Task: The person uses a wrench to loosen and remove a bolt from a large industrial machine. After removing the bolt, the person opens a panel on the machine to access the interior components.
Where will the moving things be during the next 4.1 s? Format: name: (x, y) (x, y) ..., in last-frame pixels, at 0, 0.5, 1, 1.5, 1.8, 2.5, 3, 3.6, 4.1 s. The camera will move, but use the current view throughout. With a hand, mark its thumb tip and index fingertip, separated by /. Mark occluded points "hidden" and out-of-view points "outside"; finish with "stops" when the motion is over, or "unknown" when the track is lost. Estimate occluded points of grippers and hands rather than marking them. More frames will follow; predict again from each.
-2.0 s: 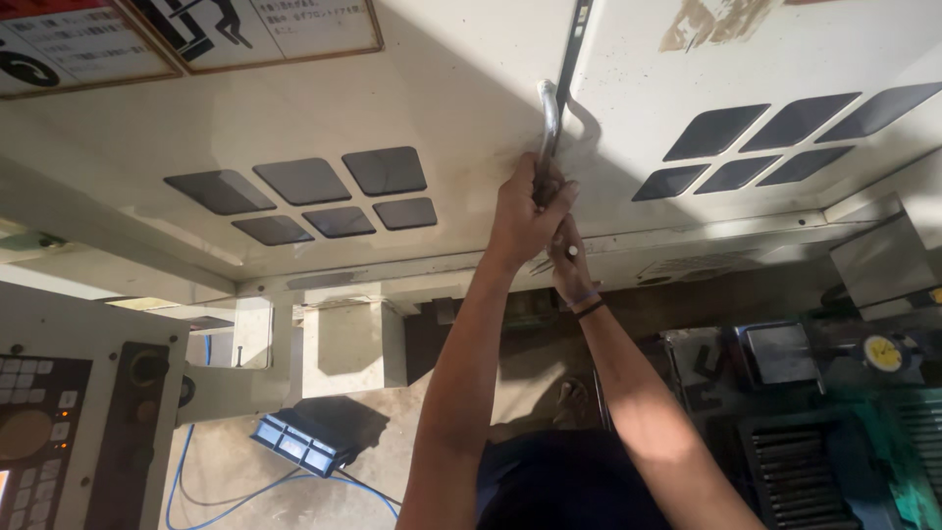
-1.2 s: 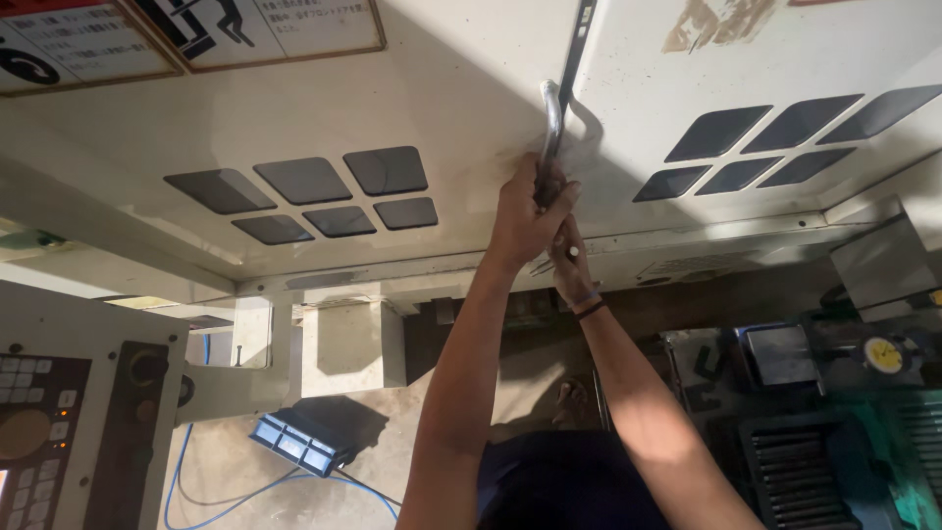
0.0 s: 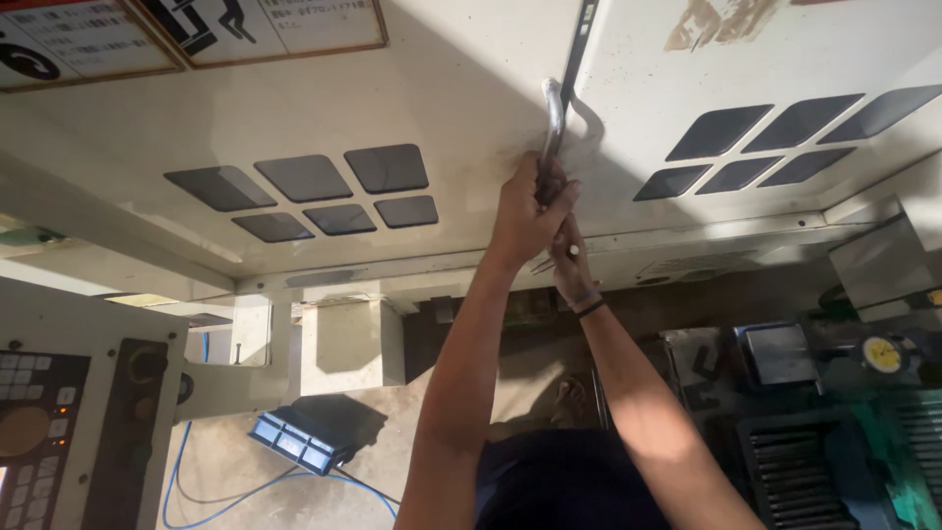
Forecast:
left hand: (576, 184)/(557, 179) (576, 186)/(557, 180) (576, 186)/(557, 180) (573, 189)/(555, 185) (575, 187)/(556, 183) (573, 194)/(552, 187) stops

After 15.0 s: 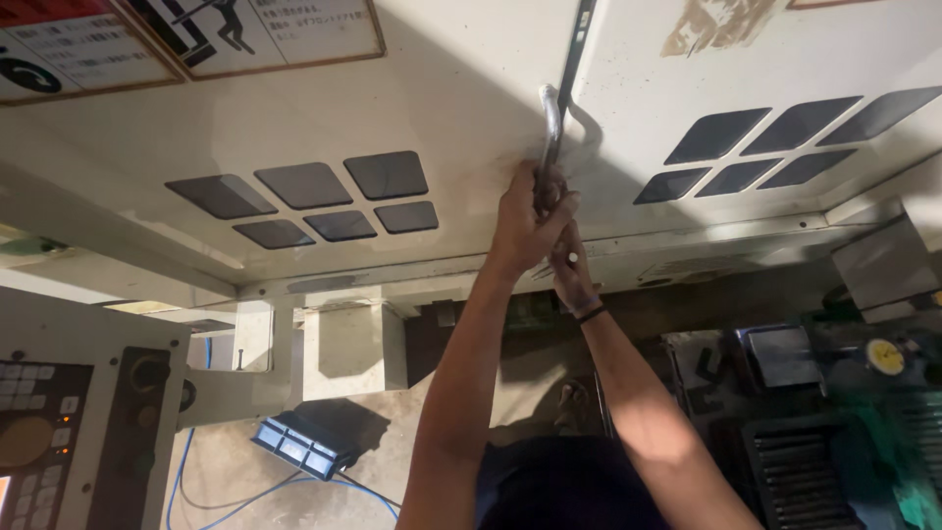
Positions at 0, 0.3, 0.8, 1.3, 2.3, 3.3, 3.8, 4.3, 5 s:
cream sliding door with two red warning labels: (368, 130) (368, 130) (368, 130) (368, 130) (368, 130) (368, 130) (368, 130) (363, 141) (306, 161)
cream sliding door with tape residue: (721, 100) (721, 100) (721, 100) (721, 100) (721, 100) (721, 100) (721, 100) (728, 107) (752, 119)
slim metal rod: (570, 255) (569, 254) (570, 254) (573, 256) (575, 255) (582, 250) (586, 251) (586, 256) (631, 256)
left hand: (573, 196)/(555, 180) (572, 196)/(555, 180) (573, 196)/(555, 179) (574, 197)/(556, 180) (576, 196)/(557, 181) (577, 201)/(556, 184) (577, 208)/(556, 185) (568, 212)/(552, 186) (479, 206)/(462, 206)
right hand: (552, 244)/(552, 209) (555, 242)/(553, 208) (556, 241)/(553, 207) (553, 244)/(560, 205) (556, 246)/(566, 205) (565, 237)/(561, 203) (577, 234)/(555, 214) (571, 250)/(553, 223) (617, 240)/(604, 233)

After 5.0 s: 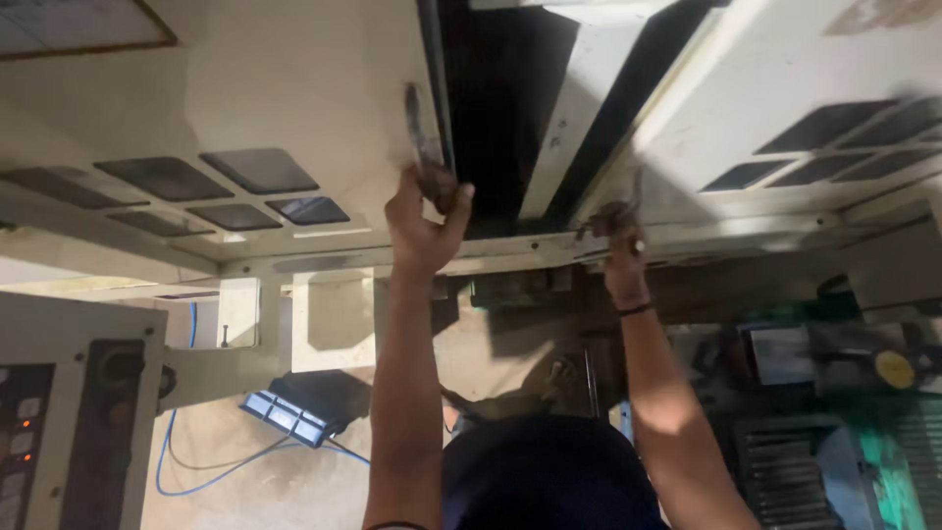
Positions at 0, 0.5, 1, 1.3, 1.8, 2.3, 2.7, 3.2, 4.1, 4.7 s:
cream sliding door with two red warning labels: (235, 125) (187, 131) (162, 154) (179, 166) (239, 168) (229, 138) stops
cream sliding door with tape residue: (817, 96) (834, 100) (826, 118) (781, 161) (781, 161) hidden hidden hidden hidden hidden
slim metal rod: (636, 244) (674, 232) (701, 247) (675, 317) (594, 294) (478, 151) (423, 81) (452, 89) (459, 117) (451, 103)
left hand: (466, 184)/(445, 184) (403, 175)/(383, 178) (358, 186)/(335, 193) (350, 201)/(325, 208) (385, 215)/(362, 229) (395, 243)/(373, 252) (391, 249)/(367, 255) (390, 247)/(376, 262) (395, 253)/(342, 248) (414, 251)/(350, 232)
right hand: (622, 227)/(607, 217) (672, 213)/(650, 198) (678, 228)/(674, 202) (682, 299)/(660, 300) (580, 303)/(575, 301) (466, 143)/(462, 146) (418, 69)/(407, 69) (467, 62)/(455, 58) (444, 78)/(436, 78) (433, 72)/(438, 59)

